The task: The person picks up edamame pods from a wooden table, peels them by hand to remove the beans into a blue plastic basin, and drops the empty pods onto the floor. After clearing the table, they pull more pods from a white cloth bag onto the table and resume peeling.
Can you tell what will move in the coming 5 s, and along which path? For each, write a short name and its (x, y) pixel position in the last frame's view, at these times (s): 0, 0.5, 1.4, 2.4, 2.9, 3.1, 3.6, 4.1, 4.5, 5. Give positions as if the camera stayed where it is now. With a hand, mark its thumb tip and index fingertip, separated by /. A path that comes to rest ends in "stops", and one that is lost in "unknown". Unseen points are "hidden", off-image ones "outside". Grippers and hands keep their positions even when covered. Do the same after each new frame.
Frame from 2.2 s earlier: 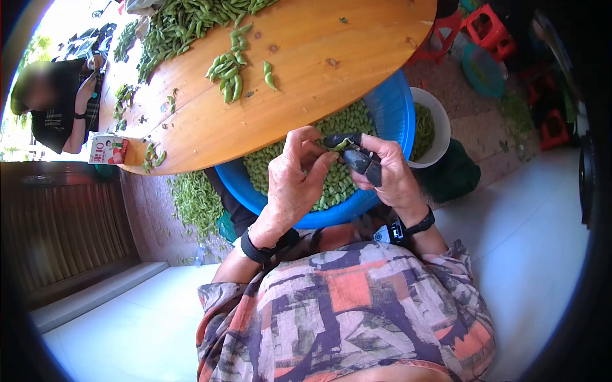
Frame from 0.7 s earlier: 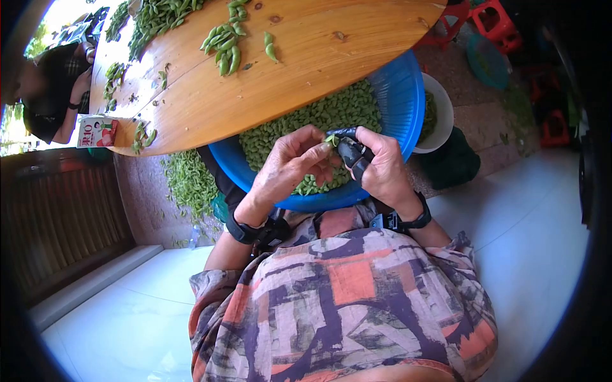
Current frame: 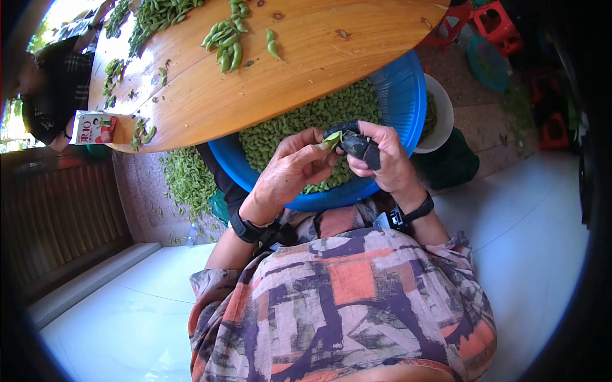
green edamame pod: (332, 139) (353, 133) hidden hidden hidden hidden hidden hidden hidden hidden
green edamame pod: (274, 50) (274, 50) (352, 108) (364, 125) (369, 133) (450, 108) hidden hidden hidden hidden
short green edamame pod: (271, 34) (271, 34) (271, 34) (271, 34) (271, 34) (273, 38) (331, 93) (338, 139) (335, 148) (336, 136)
left hand: (325, 143)/(330, 145) (326, 160)/(334, 157) (343, 110)/(340, 118) (310, 154)/(307, 150) (342, 140)/(350, 138) (269, 44)/(268, 36) (321, 94)/(325, 90) (332, 146)/(319, 123) (331, 150)/(330, 132) (319, 147)/(316, 134)
right hand: (352, 140)/(340, 142) (367, 138)/(362, 134) (397, 124)/(372, 108) (361, 150)/(345, 129) (393, 130)/(372, 104) (466, 105)/(459, 98) (415, 115)/(399, 125) (359, 145)/(346, 151) (360, 158)/(348, 142) (363, 142)/(358, 121)

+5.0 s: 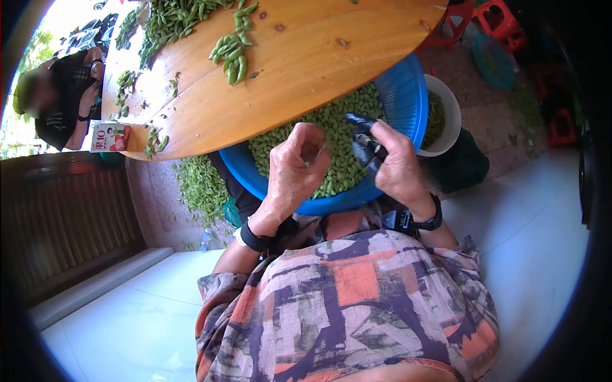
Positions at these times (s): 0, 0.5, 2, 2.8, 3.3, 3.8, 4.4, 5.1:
short green edamame pod: (339, 142) (339, 130) hidden hidden hidden hidden hidden hidden
green edamame pod: hidden hidden (343, 139) (336, 140) (328, 132) (405, 104) hidden hidden
green edamame pod: hidden hidden (227, 75) (227, 75) (227, 75) (227, 75) (226, 76) (338, 150)
left hand: (324, 153)/(320, 140) (344, 151)/(338, 116) (336, 152)/(325, 140) (331, 144)/(341, 134) (330, 138)/(335, 141) (333, 160)/(340, 149) (225, 85)/(225, 80) (329, 154)/(327, 135)
right hand: (365, 147)/(359, 127) (362, 139)/(355, 118) (361, 137)/(347, 145) (359, 157)/(348, 146) (350, 152)/(341, 132) (438, 125)/(413, 116) (414, 115)/(408, 100) (359, 149)/(342, 155)

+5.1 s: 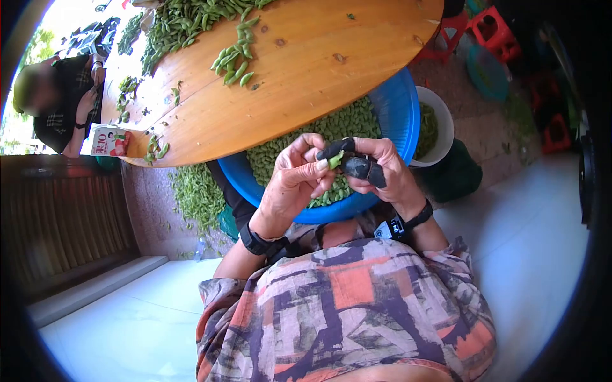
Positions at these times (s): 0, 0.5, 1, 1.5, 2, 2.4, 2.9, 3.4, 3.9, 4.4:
small bunch of edamame pods: (233, 62) (233, 62) (233, 62) (275, 79) (288, 94) (293, 88) stops
green edamame pod: hidden hidden hidden hidden hidden (282, 86) (314, 109) (337, 147) (341, 157) (335, 166)
left hand: (326, 163)/(324, 146) (313, 164)/(322, 157) (331, 163)/(335, 134) (278, 91)/(277, 62) (266, 101)/(270, 87) (271, 88)/(287, 71) (308, 130)/(307, 121) (329, 160)/(326, 155) (333, 171)/(328, 159) (343, 170)/(340, 164)
right hand: (354, 159)/(338, 165) (367, 159)/(353, 134) (371, 129)/(363, 126) (468, 117)/(468, 108) (452, 118)/(451, 105) (424, 118)/(423, 110) (368, 144)/(355, 144) (354, 149)/(348, 161) (356, 163)/(350, 168) (345, 173)/(345, 169)

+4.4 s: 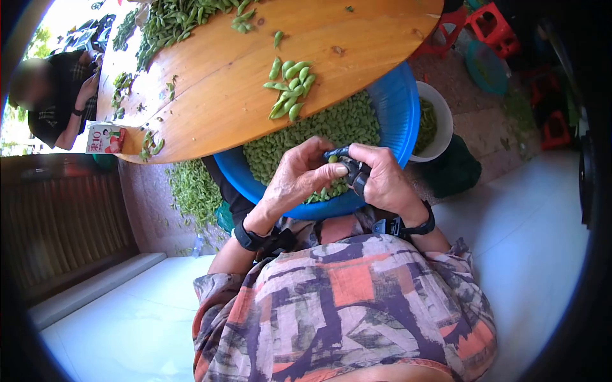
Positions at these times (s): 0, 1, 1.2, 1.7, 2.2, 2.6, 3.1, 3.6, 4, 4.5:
green edamame pod: (334, 160) (335, 144) (424, 107) hidden hidden hidden hidden hidden hidden hidden
short green edamame pod: (295, 112) (295, 112) (295, 112) hidden hidden hidden (339, 147) (331, 158) (332, 150) (334, 138)
left hand: (342, 165)/(339, 159) (329, 153)/(341, 141) (344, 182)/(351, 172) (291, 132)/(311, 101) (305, 102)/(300, 94) (305, 111)/(304, 99) (341, 154)/(320, 137) (332, 166)/(330, 157) (304, 162)/(311, 157) (333, 156)/(331, 135)
right hand: (344, 168)/(344, 164) (354, 157)/(349, 146) (436, 132)/(429, 120) (453, 133)/(450, 106) (440, 139)/(433, 111) (415, 129)/(414, 115) (359, 160)/(350, 163) (362, 169)/(349, 152) (374, 151)/(364, 132) (353, 143)/(343, 123)

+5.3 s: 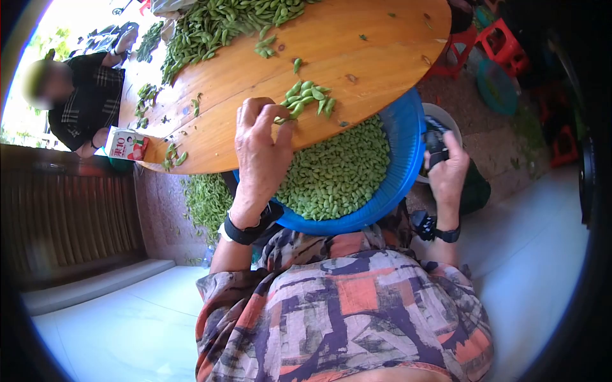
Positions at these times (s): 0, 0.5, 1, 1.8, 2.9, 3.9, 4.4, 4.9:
long green edamame pod: (295, 112) (343, 156) (345, 164) (345, 168) (344, 166) hidden hidden hidden
short green edamame pod: (281, 119) (281, 119) (281, 119) (281, 119) (281, 119) (283, 125) (346, 174) (349, 188)
left hand: (287, 122)/(284, 113) (341, 174)/(337, 168) (338, 175)/(335, 172) (341, 179)/(343, 165) (340, 171)/(347, 177) (278, 127)/(276, 121) (342, 179)/(336, 163) (344, 193)/(344, 170)
right hand: (435, 145)/(428, 132) (368, 165)/(358, 180) (366, 166)/(353, 179) (363, 187)/(357, 180) (358, 174)/(355, 177) (428, 151)/(423, 136) (363, 187)/(350, 182) (365, 189)/(354, 193)

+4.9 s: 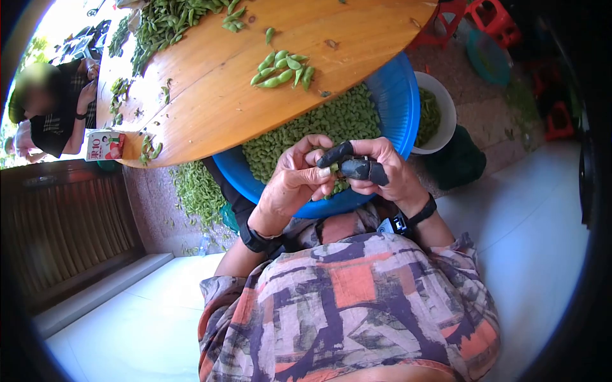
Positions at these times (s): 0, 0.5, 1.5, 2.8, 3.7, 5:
short green edamame pod: (334, 168) (334, 154) (349, 146) hidden hidden hidden
long green edamame pod: (278, 79) (278, 79) (278, 79) (330, 135) (326, 148) (344, 130)
left hand: (330, 172)/(329, 145) (335, 160)/(325, 168) (322, 167)/(326, 166) (325, 153)/(318, 148) (320, 154)/(330, 145) (328, 159)/(337, 154)
right hand: (354, 166)/(342, 171) (353, 168)/(348, 156) (373, 154)/(360, 144) (342, 145)/(334, 151) (347, 166)/(339, 159) (371, 143)/(361, 146)

